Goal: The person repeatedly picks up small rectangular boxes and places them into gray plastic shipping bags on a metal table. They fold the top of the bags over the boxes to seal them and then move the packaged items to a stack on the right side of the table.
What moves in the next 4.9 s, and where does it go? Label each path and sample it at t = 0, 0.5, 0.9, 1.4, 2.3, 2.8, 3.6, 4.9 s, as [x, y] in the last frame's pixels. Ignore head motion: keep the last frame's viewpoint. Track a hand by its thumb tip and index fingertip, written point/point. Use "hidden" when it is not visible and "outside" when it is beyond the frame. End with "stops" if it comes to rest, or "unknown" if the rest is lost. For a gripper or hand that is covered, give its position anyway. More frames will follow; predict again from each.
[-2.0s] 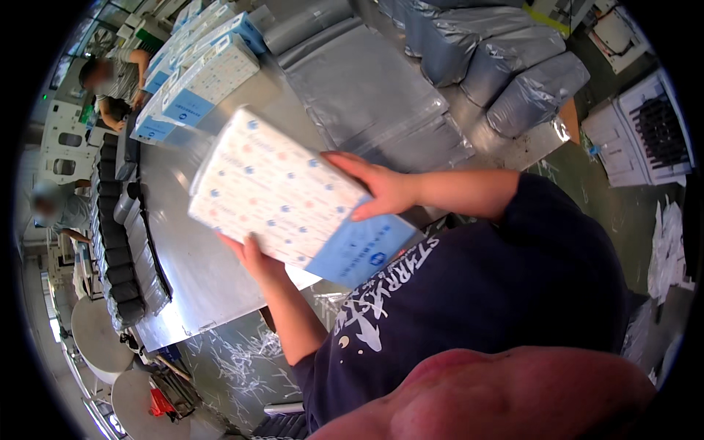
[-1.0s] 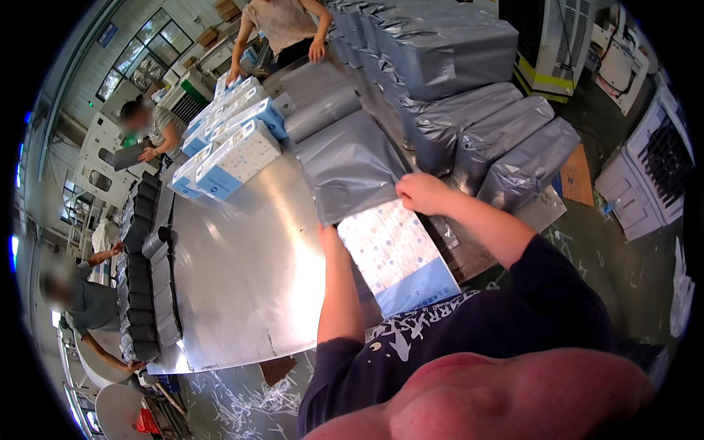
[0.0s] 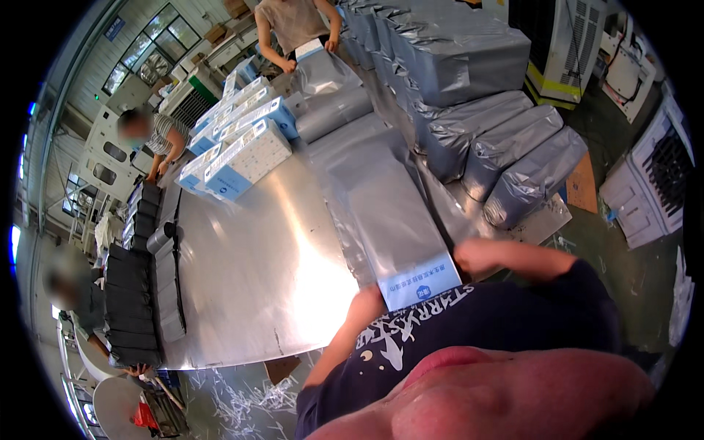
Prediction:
blue and white tissue pack: [249, 161] [249, 161] [249, 161] [249, 161] [249, 161] [263, 157] [422, 256] [417, 266]
gray plastic shipping bag: [391, 209] [387, 190] [385, 190] [385, 198] [471, 80] [474, 112] hidden hidden
gray plastic shipping bag: hidden hidden hidden hidden [406, 227] [406, 227] [406, 227] [370, 188]
left hand: [386, 287]/[381, 282] [390, 285]/[390, 292] [390, 286]/[391, 290] [365, 272]/[378, 264] [447, 107]/[470, 71] [258, 157]/[244, 133] [388, 235]/[363, 219] [352, 250]/[352, 246]
right hand: [465, 266]/[463, 267] [437, 280]/[436, 275] [415, 260]/[417, 263] [455, 246]/[450, 245] [416, 260]/[400, 237] [368, 204]/[362, 179] [437, 237]/[439, 201] [426, 216]/[423, 214]

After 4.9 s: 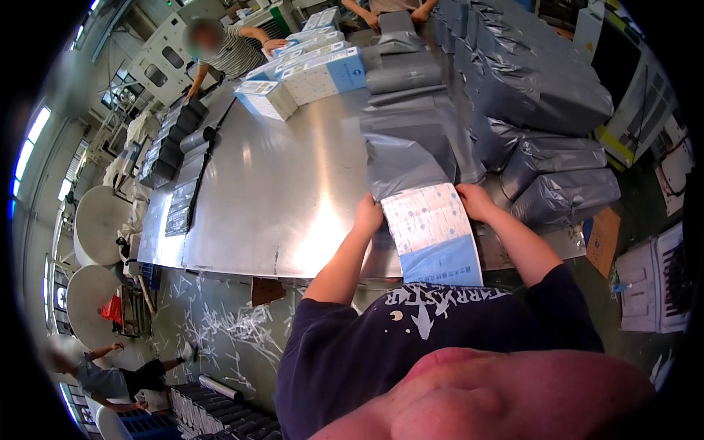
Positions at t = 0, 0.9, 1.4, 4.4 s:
blue and white tissue pack: [324, 77] [324, 77] [324, 77] [389, 190]
gray plastic shipping bag: [409, 159] [421, 168] [429, 184] hidden
left hand: [377, 200]/[378, 196] [389, 255]/[385, 261] [387, 270]/[390, 273] [370, 224]/[364, 206]
right hand: [456, 193]/[454, 191] [439, 263]/[448, 256] [472, 273]/[474, 274] [410, 189]/[422, 159]

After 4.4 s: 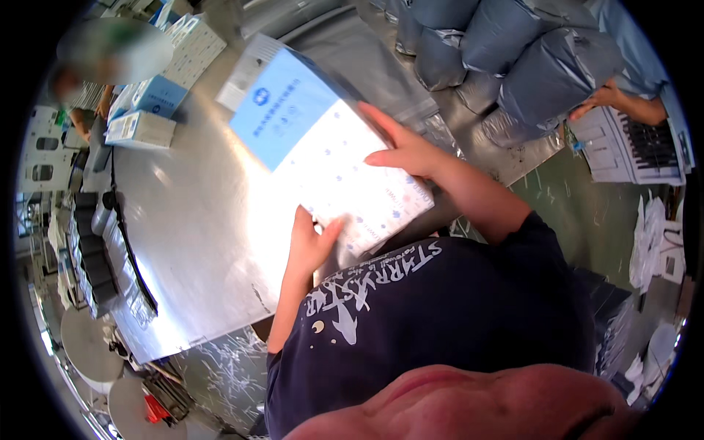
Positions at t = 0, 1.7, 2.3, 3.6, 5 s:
blue and white tissue pack: [141, 130] [141, 130] [141, 130] [133, 146] [420, 190]
gray plastic shipping bag: [357, 66] [366, 130] [363, 136] outside [503, 53]
left hand: [336, 215]/[315, 193] [365, 212]/[363, 222] [364, 238]/[358, 237] [145, 141]/[128, 124] [339, 154]/[303, 152]
right hand: [371, 157]/[363, 108] [450, 189]/[446, 188] [486, 201]/[484, 199] [478, 47]/[451, 9] [433, 151]/[420, 127]

